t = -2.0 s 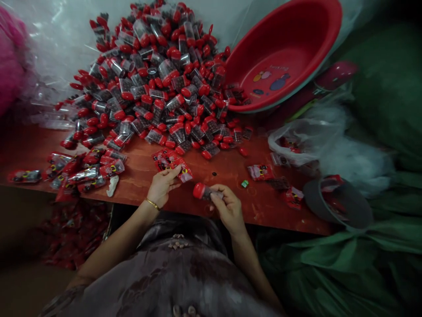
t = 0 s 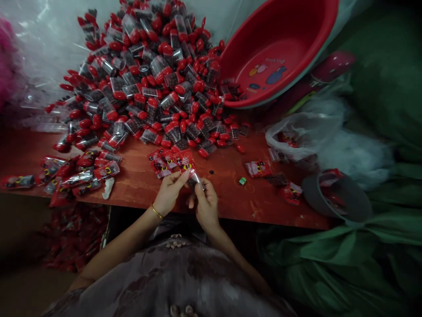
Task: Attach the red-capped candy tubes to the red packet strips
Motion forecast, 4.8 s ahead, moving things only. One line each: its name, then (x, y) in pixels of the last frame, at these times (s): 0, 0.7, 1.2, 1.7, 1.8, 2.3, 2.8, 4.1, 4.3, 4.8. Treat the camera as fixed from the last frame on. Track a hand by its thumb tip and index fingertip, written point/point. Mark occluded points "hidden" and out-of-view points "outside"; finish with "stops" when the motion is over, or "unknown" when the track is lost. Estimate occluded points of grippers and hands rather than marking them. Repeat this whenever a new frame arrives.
red-capped clear candy tube: (194, 180) (194, 179) (193, 193) (187, 186) (188, 186) (212, 180) (214, 181) (208, 181) stops
red printed plastic packet: (189, 167) (196, 173) (197, 171) (201, 165) (199, 167) (201, 169) (200, 174) (192, 164) (194, 170) (195, 171)
left hand: (191, 173)/(193, 180) (199, 185)/(199, 182) (203, 192)/(202, 186) (193, 169)/(190, 175) (196, 166)/(191, 177) (199, 169)/(195, 181) (203, 173)/(201, 180) (190, 159)/(186, 170) (195, 165)/(190, 172) (199, 168)/(194, 172)
right hand: (197, 184)/(195, 184) (204, 177)/(201, 175) (208, 173)/(206, 178) (208, 167)/(207, 174) (206, 168)/(205, 174) (206, 180)/(210, 171) (209, 176)/(207, 172) (218, 184)/(212, 180) (214, 186)/(207, 183) (214, 183)/(207, 181)

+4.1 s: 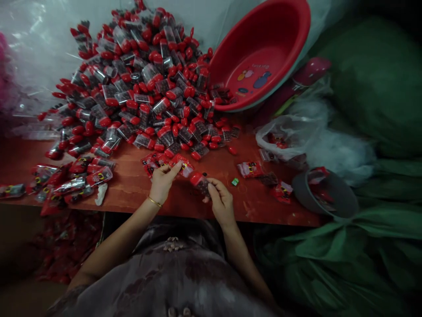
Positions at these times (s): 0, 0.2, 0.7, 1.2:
red-capped clear candy tube: (200, 183) (198, 188) (199, 185) (191, 182)
left hand: (182, 162)/(178, 173) (186, 168)/(183, 175) (190, 171)/(187, 175) (192, 173)/(188, 177)
right hand: (210, 187)/(204, 183) (206, 188)/(200, 186) (206, 185)/(200, 183) (195, 187)/(192, 184)

